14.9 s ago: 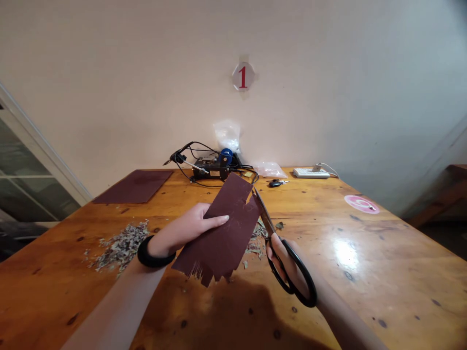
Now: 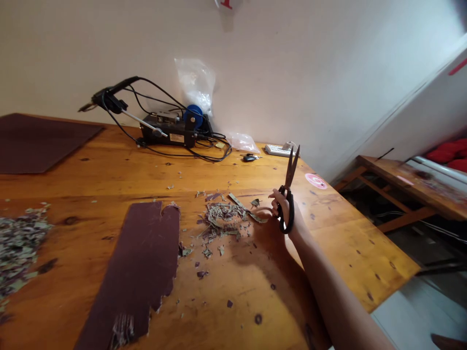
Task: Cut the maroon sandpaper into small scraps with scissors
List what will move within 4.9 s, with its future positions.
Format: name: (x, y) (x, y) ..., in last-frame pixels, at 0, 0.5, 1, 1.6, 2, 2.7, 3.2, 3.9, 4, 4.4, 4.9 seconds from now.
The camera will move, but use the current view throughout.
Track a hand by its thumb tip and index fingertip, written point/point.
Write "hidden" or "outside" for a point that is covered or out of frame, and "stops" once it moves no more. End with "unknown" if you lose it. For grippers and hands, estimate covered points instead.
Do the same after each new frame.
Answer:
large black-handled scissors: (287, 191) (282, 192) (284, 187) (290, 186) (267, 230) (260, 215) (261, 216) (261, 217) (263, 218) (261, 216) (285, 209)
narrow maroon sandpaper strip: (248, 211) (248, 211) (252, 191) (258, 156) (214, 119) (264, 173) (270, 176) (247, 206) stops
right hand: (269, 189)/(267, 193) (268, 188)/(264, 190) (269, 183)/(265, 183) (275, 178)/(268, 186) (288, 225)/(238, 258) (265, 217)/(236, 234) unknown

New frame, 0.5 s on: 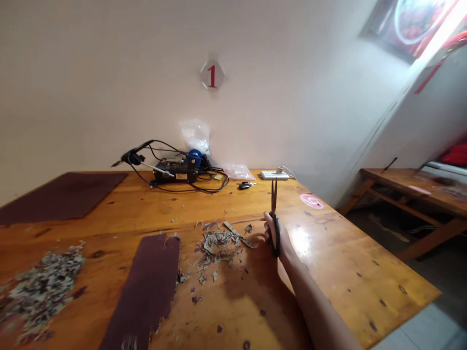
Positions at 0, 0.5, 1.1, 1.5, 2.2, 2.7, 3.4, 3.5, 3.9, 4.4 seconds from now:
large black-handled scissors: (274, 216) (274, 212) (276, 211) (242, 252) (242, 240) (244, 241) (246, 242) (246, 243) (245, 241) (263, 234)
narrow maroon sandpaper strip: (242, 236) (240, 218) (238, 191) (198, 175) (241, 205) (248, 206) (230, 233) stops
right hand: (261, 213)/(258, 215) (259, 210)/(257, 209) (261, 205)/(257, 212) (252, 247)/(222, 279) (241, 241)/(225, 259) unknown

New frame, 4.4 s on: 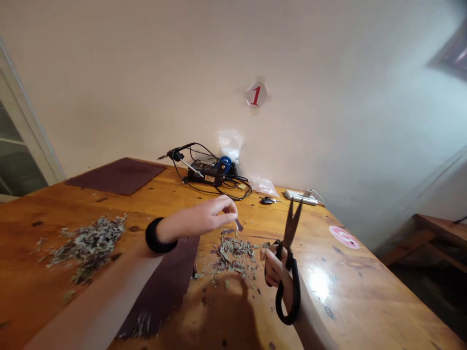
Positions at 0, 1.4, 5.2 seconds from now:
narrow maroon sandpaper strip: (228, 231) (262, 262) (202, 289)
left hand: (239, 216)/(235, 221) (257, 240)/(254, 226) (229, 263)/(225, 272)
right hand: (261, 247)/(266, 259) (259, 252)/(274, 265) unknown

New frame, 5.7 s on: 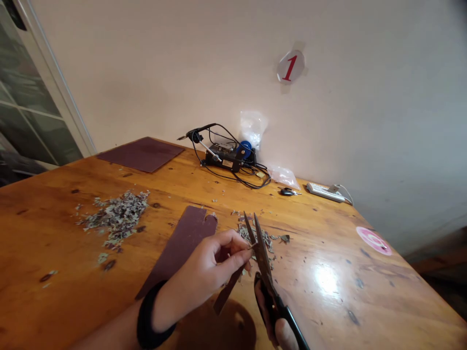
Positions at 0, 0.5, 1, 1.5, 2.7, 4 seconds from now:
large black-handled scissors: (268, 282) (268, 283) (274, 269) (269, 276) hidden (269, 282)
narrow maroon sandpaper strip: (232, 280) (232, 281) (231, 255) (235, 250) (239, 245) (242, 252)
left hand: (254, 253)/(247, 263) (253, 250)/(247, 260) (249, 242)/(242, 246) (249, 246)/(243, 251) (248, 241)/(242, 247) (254, 255)/(249, 259)
right hand: (254, 324)/(241, 294) (260, 322)/(248, 307) (249, 292)/(245, 273) (243, 303)/(240, 289) unknown

